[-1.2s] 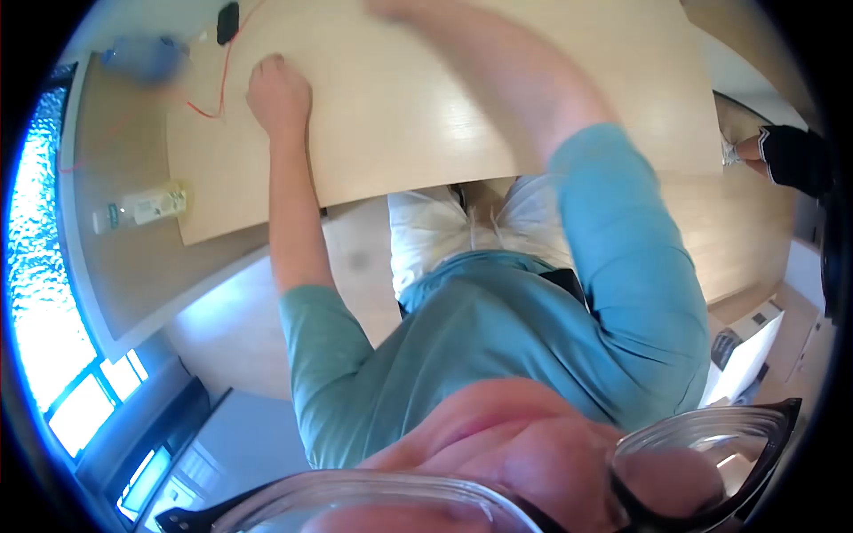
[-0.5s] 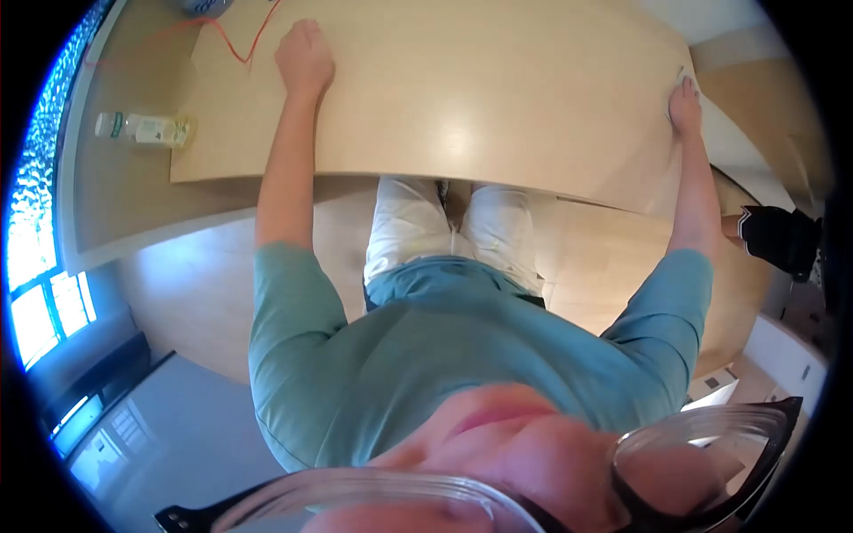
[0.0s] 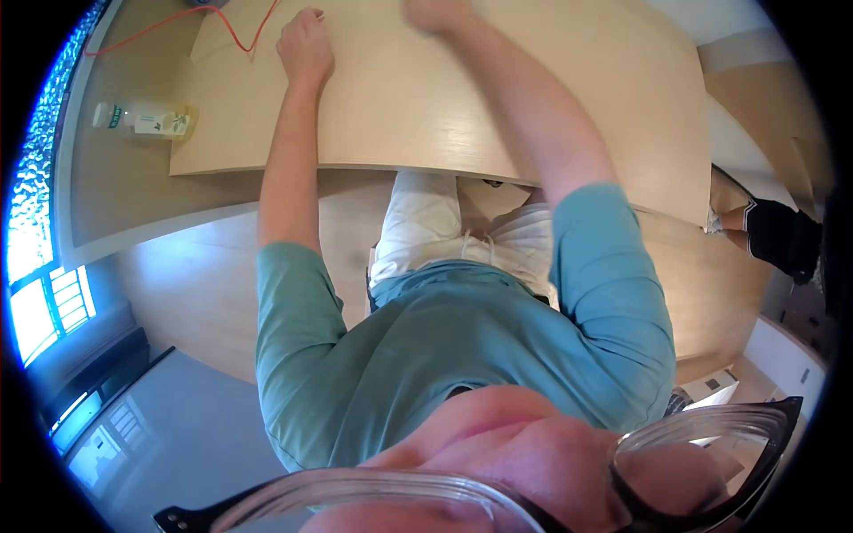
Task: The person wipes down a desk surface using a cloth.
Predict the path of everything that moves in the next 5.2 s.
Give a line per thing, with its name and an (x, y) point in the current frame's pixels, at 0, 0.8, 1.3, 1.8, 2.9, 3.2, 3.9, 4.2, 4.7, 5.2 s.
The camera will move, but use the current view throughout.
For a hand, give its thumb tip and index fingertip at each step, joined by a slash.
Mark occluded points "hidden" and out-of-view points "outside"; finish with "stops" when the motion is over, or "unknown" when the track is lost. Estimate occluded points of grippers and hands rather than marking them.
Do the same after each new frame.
small pale cleaning cloth: (634, 62) (452, 32) (686, 95) (649, 38) (697, 128) (649, 95) (409, 124) (663, 178) (698, 183) (701, 155)
left hand: (313, 18)/(318, 14) (327, 13)/(323, 13) (333, 19)/(326, 14) (338, 11)/(332, 10) (319, 17)/(317, 27) (318, 16)/(320, 25) (340, 19)/(328, 22) (327, 19)/(315, 13) stops
right hand: outside (440, 34)/(432, 16) (684, 82)/(692, 74) (646, 23)/(651, 12) (696, 113)/(705, 104) (640, 81)/(650, 70) (380, 149)/(373, 119) (653, 174)/(666, 157) (701, 170)/(715, 160) (700, 144)/(711, 133)

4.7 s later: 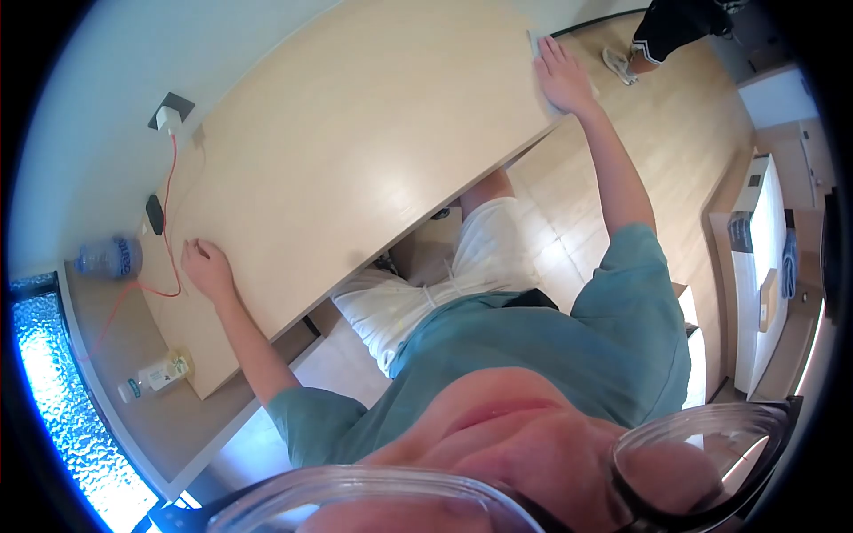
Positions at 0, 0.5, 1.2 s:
small pale cleaning cloth: (550, 69) (530, 46) (548, 67)
right hand: (539, 58)/(545, 36) (517, 40)/(520, 19) (544, 71)/(540, 46)

